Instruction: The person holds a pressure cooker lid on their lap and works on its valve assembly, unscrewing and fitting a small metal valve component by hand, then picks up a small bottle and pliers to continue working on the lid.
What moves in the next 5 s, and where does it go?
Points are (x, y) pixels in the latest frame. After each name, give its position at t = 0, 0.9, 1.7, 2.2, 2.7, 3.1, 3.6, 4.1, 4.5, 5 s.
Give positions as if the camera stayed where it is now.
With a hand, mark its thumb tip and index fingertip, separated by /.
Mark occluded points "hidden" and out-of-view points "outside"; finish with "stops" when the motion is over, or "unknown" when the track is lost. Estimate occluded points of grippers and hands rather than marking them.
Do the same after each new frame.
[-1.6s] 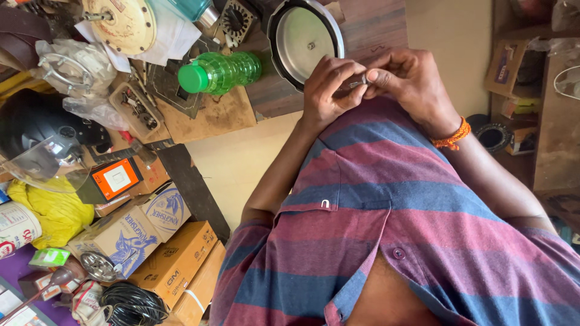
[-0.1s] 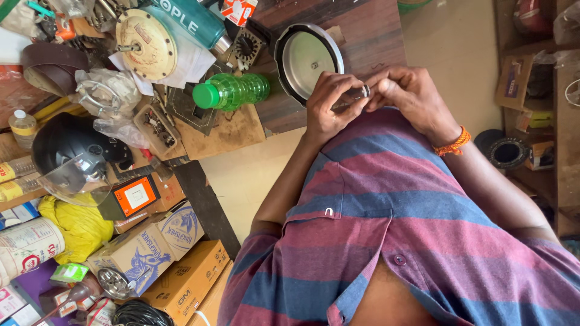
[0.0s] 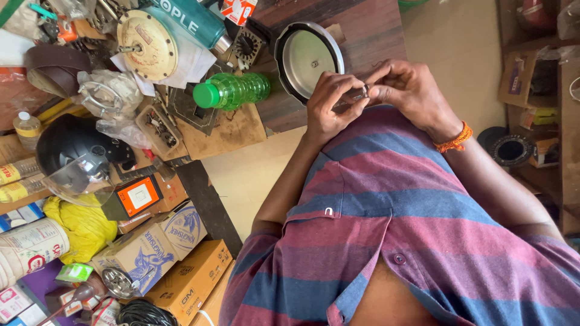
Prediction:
small metal valve: (364, 91) (361, 90) (360, 87) (377, 70) (396, 73) (417, 57) (384, 29) (379, 35) (392, 42) (385, 34)
small metal ring nut: (355, 92) (354, 90) (351, 88) hidden hidden hidden outside stops
left hand: (366, 97)/(358, 81) (363, 96)/(355, 78) (361, 92)/(354, 77) (345, 56)/(338, 39) outside outside (371, 31)/(377, 18) (373, 44)/(371, 40) (381, 49)/(384, 31) (375, 44)/(376, 34)
right hand: (372, 89)/(367, 85) (369, 85)/(364, 84) (367, 83)/(361, 84) (383, 75)/(382, 57) (406, 75)/(402, 69) (427, 55)/(422, 51) (397, 23)/(390, 23) (380, 38)/(380, 30) (395, 48)/(403, 33) (388, 37)/(392, 20)

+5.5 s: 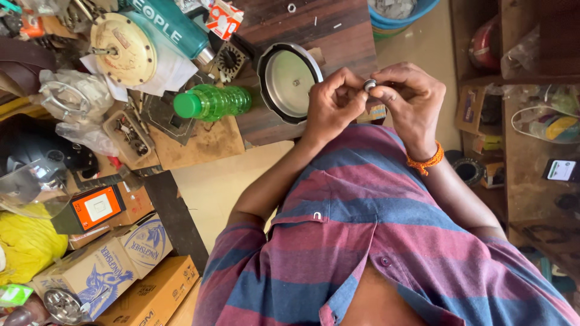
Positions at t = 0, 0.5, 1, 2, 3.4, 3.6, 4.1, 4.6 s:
small metal valve: (370, 85) (363, 97) (366, 90) (352, 95) (357, 94) (360, 91) (363, 92) (356, 92)
left hand: (369, 91)/(364, 89) (353, 105)/(358, 83) (361, 96)/(356, 86) (346, 101)/(344, 95) (352, 99)/(349, 92) (351, 99)/(350, 85) (354, 100)/(350, 89) (350, 102)/(346, 91)
right hand: (369, 89)/(376, 78) (364, 99)/(370, 88) (362, 95)/(371, 81) (361, 101)/(362, 87) (355, 97)/(363, 81) (359, 93)/(370, 82) (357, 98)/(369, 83) (356, 97)/(362, 81)

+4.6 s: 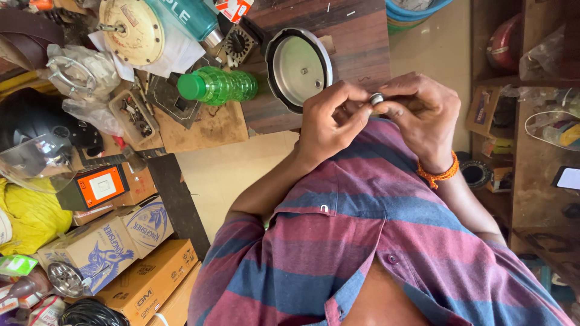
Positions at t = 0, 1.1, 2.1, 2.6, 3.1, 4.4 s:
small metal valve: (375, 99) (379, 102) (375, 102) (368, 105) (371, 107) (367, 116)
left hand: (369, 108)/(366, 97) (369, 109)/(370, 100) (367, 110)/(365, 102) (362, 109)/(361, 101) (364, 114)/(360, 107) (364, 121)/(357, 119)
right hand: (374, 103)/(382, 89) (372, 109)/(382, 90) (370, 106)/(381, 93) (368, 108)/(374, 95) (372, 109)/(380, 97) (379, 114)/(376, 109)

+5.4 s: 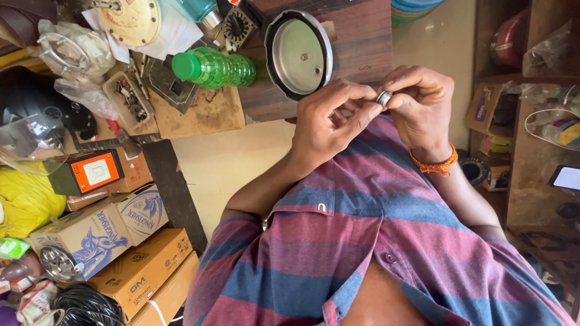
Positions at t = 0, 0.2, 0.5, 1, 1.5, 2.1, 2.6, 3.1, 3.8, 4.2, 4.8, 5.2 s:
small metal valve: (383, 98) (385, 98) (389, 96) (396, 88) (392, 88) (396, 74) (405, 80) (399, 79) (398, 68) (396, 76) (409, 68) (401, 72)
left hand: (375, 108)/(373, 94) (376, 105)/(374, 97) (383, 99)/(385, 86) (386, 85)/(393, 74) (381, 87)/(385, 76) (382, 72)/(386, 61) (394, 78)/(399, 67) (393, 82)/(389, 67) (395, 80)/(397, 51) (383, 79)/(387, 66) (401, 74)/(403, 60) (396, 75)/(393, 64)
right hand: (392, 102)/(390, 87) (390, 108)/(390, 90) (389, 96)/(396, 84) (393, 92)/(407, 77) (388, 91)/(401, 77) (389, 82)/(405, 66) (394, 85)/(412, 66) (393, 84)/(406, 70) (398, 72)/(408, 61) (394, 82)/(403, 68) (405, 74)/(411, 61) (398, 81)/(410, 60)

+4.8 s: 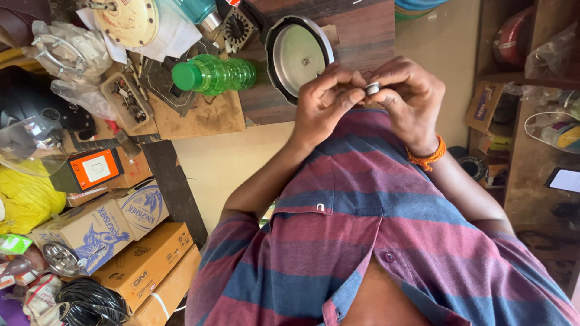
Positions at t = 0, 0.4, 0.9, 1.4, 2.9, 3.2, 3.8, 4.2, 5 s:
small metal valve: (372, 88) (364, 92) (359, 93) (367, 95) (370, 86) (366, 89) (377, 86) (381, 76) (380, 80)
left hand: (363, 94)/(366, 81) (359, 94)/(358, 84) (357, 102)/(351, 87) (358, 98)/(363, 90) (368, 93)/(362, 77) (361, 90)/(359, 79) (368, 89)/(366, 75) (374, 78)/(373, 69) (373, 81)/(370, 71)
right hand: (368, 93)/(373, 81) (362, 99)/(372, 81) (361, 100)/(370, 86) (361, 101)/(376, 83) (370, 87)/(380, 75) (365, 94)/(377, 80) (378, 89)/(394, 61) (380, 81)/(390, 68) (378, 86)/(389, 73)

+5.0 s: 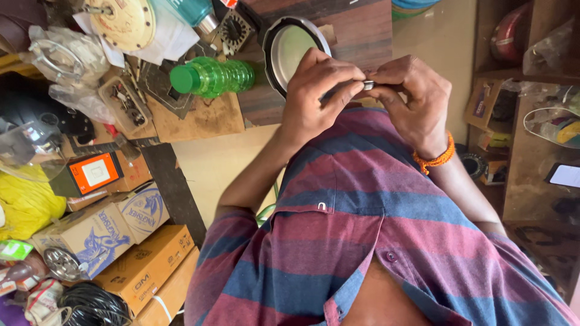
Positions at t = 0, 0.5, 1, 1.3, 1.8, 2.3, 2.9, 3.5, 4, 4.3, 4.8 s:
small metal valve: (368, 85) (367, 84) (353, 92) (361, 77) (352, 90) (360, 72) (362, 76) (371, 68) (364, 64) (356, 64) (368, 84)
left hand: (361, 86)/(358, 77) (363, 87)/(360, 73) (349, 95)/(348, 83) (359, 82)/(356, 68) (348, 88)/(347, 76) (356, 78)/(353, 66) (360, 80)/(354, 67) (366, 70)/(361, 61) (363, 57)/(358, 52) (356, 63)/(351, 53) (311, 15)/(314, 21)
right hand: (366, 90)/(376, 79) (363, 87)/(371, 75) (350, 97)/(363, 84) (355, 83)/(366, 66) (351, 92)/(365, 80) (366, 73)/(372, 61) (363, 74)/(372, 64) (366, 71)/(377, 58) (361, 73)/(369, 58) (362, 70)/(369, 58) (365, 90)/(369, 77)

